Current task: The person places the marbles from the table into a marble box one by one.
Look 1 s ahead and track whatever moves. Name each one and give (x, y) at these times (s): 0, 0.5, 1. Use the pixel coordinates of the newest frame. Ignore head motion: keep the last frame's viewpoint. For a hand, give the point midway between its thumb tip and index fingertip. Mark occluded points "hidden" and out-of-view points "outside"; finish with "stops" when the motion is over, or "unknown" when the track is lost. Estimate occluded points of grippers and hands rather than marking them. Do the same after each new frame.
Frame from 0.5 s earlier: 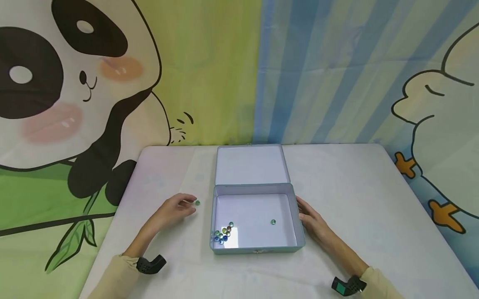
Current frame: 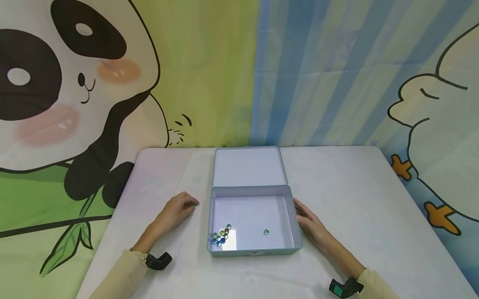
green glass marble: (197, 204) (199, 203) (214, 199)
left hand: (193, 208) (195, 207) (213, 202)

